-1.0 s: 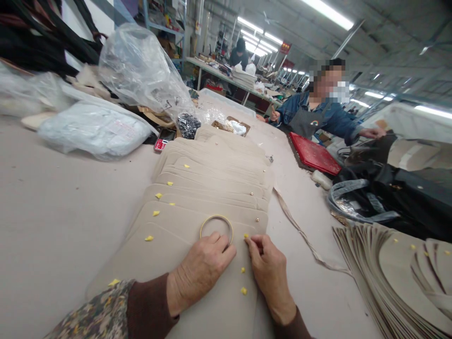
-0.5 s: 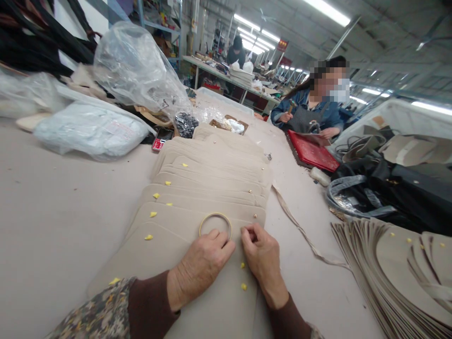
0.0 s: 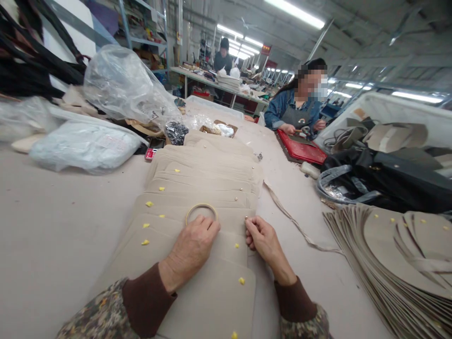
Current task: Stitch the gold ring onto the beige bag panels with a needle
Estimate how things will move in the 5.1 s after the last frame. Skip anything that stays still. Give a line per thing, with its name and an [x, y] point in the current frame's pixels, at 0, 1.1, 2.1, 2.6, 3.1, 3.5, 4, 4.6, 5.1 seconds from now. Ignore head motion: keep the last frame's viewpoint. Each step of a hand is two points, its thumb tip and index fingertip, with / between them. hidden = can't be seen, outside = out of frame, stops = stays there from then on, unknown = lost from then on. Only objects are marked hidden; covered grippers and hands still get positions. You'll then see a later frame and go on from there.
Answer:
gold-yellow ring (thin tape roll): [201, 218] [222, 238] [215, 229] [215, 229] [217, 234] [220, 241] [223, 236] [217, 231] [216, 231]
left hand: [212, 232]/[214, 237] [235, 259]/[235, 270] [227, 253]/[226, 255] [227, 252]/[226, 255] [227, 252]/[241, 240] [230, 260]/[241, 242] [236, 254]/[237, 265] [229, 253]/[229, 255] [229, 251]/[230, 255]
right hand: [246, 220]/[245, 228] [243, 253]/[243, 261] [251, 244]/[253, 240] [249, 242]/[246, 248] [250, 258]/[246, 261] [243, 260]/[232, 262] [244, 249]/[243, 257] [247, 238]/[245, 244] [252, 243]/[247, 247]

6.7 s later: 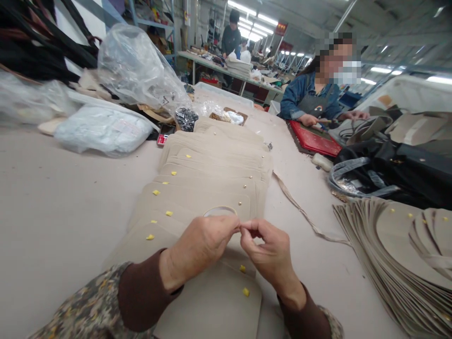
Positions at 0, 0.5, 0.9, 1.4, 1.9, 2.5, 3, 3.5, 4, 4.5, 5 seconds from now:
gold-yellow ring (thin tape roll): [220, 218] [210, 211] [208, 219] [206, 219] [206, 219] [214, 215] [221, 221] [223, 213] [217, 213] [215, 212] [215, 209]
left hand: [238, 229]/[233, 236] [225, 225]/[224, 231] [218, 234]/[220, 240] [217, 234]/[220, 240] [217, 234]/[220, 239] [225, 232]/[237, 222] [234, 237]/[241, 229] [235, 228]/[235, 236] [229, 231]/[228, 233] [226, 229]/[227, 232] [225, 226]/[227, 232]
right hand: [246, 231]/[241, 234] [249, 222]/[248, 226] [241, 232]/[239, 238] [243, 229]/[245, 226] [240, 229]/[239, 236] [247, 230]/[245, 232] [245, 238]/[237, 242] [248, 218]/[248, 224] [244, 218]/[242, 223] [247, 222]/[242, 224] [243, 230]/[242, 238]

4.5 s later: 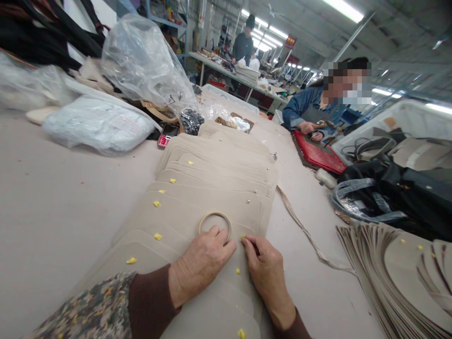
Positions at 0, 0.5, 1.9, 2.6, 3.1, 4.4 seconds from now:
gold-yellow ring (thin tape roll): [215, 228] [216, 225] [222, 216] [219, 216] [219, 217] [226, 232]
left hand: [225, 249]/[227, 252] [225, 247]/[227, 254] [236, 232]/[234, 239] [232, 238]/[230, 242] [231, 240]/[231, 242] [238, 252]/[248, 240]
right hand: [249, 242]/[244, 243] [244, 251]/[243, 261] [256, 229]/[253, 232] [249, 230]/[251, 226] [248, 230]/[245, 234] [249, 251]/[240, 254]

